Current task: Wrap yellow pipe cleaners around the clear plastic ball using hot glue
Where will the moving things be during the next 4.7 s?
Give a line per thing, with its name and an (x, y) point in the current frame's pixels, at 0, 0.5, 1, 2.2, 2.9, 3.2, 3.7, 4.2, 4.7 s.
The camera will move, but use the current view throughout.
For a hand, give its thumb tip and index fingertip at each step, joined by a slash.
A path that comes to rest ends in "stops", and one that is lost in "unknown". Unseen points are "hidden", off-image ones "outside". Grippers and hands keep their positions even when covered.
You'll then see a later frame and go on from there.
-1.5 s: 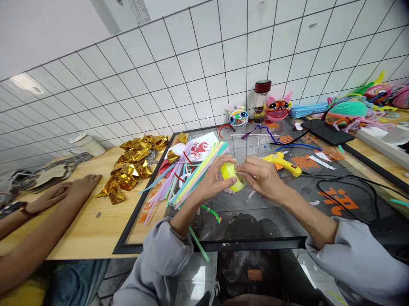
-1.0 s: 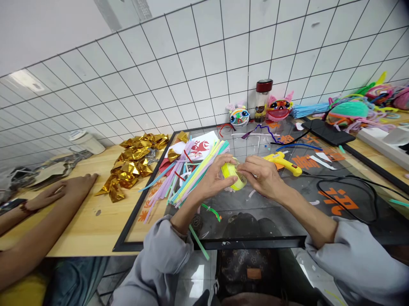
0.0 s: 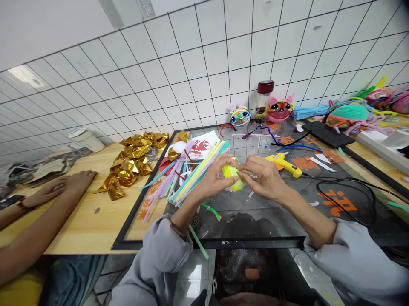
clear plastic ball wrapped with yellow pipe cleaner: (233, 176) (232, 176) (231, 175) (233, 174) (232, 171) (233, 171) (232, 169) stops
left hand: (237, 178)/(236, 168) (238, 178)/(239, 165) (235, 180)/(239, 164) (243, 184)/(235, 165) (237, 182)/(231, 160) (238, 184)/(233, 158) (239, 183)/(232, 156) (234, 180)/(226, 154) (235, 180)/(226, 154)
right hand: (240, 171)/(238, 173) (236, 166)/(232, 165) (233, 164)/(230, 166) (249, 162)/(249, 162) (271, 146)/(270, 148) (271, 149)/(270, 152) (266, 153)/(267, 157) (262, 186)/(258, 178) (269, 158)/(272, 156)

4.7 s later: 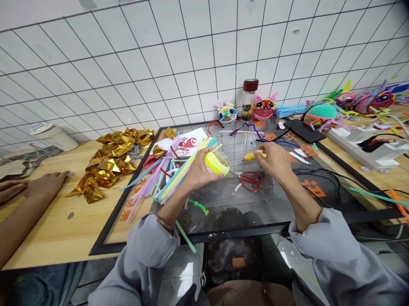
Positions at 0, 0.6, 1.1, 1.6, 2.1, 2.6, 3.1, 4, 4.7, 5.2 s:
yellow hot glue gun: (257, 155) (259, 149) (246, 135) (245, 138) stops
left hand: (222, 176)/(213, 151) (222, 176)/(213, 151) (223, 177)/(213, 151) (227, 180)/(219, 152) (226, 182)/(220, 152) stops
right hand: (254, 153)/(257, 151) (259, 156)/(265, 152) (248, 144)/(253, 140) (249, 148)/(256, 148) (249, 148)/(256, 150) stops

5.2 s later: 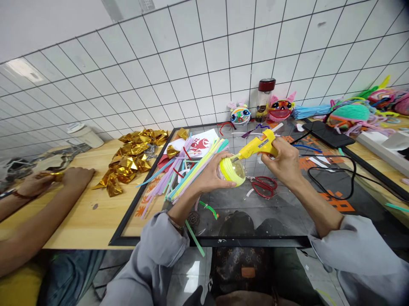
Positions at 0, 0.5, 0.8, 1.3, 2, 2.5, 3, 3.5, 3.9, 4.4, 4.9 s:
yellow hot glue gun: (259, 144) (260, 144) (261, 144) (259, 146) (261, 144) (261, 145) (261, 145) (260, 145) (264, 142) (263, 156) (270, 158)
right hand: (263, 152)/(272, 156) (264, 152)/(273, 156) (265, 152)/(274, 155) (263, 154)/(273, 157) (265, 152)/(276, 156) (263, 153)/(274, 157) (264, 153)/(274, 156) (264, 153)/(274, 157) (265, 154)/(274, 155) (264, 162)/(270, 159) (247, 163)/(244, 156)

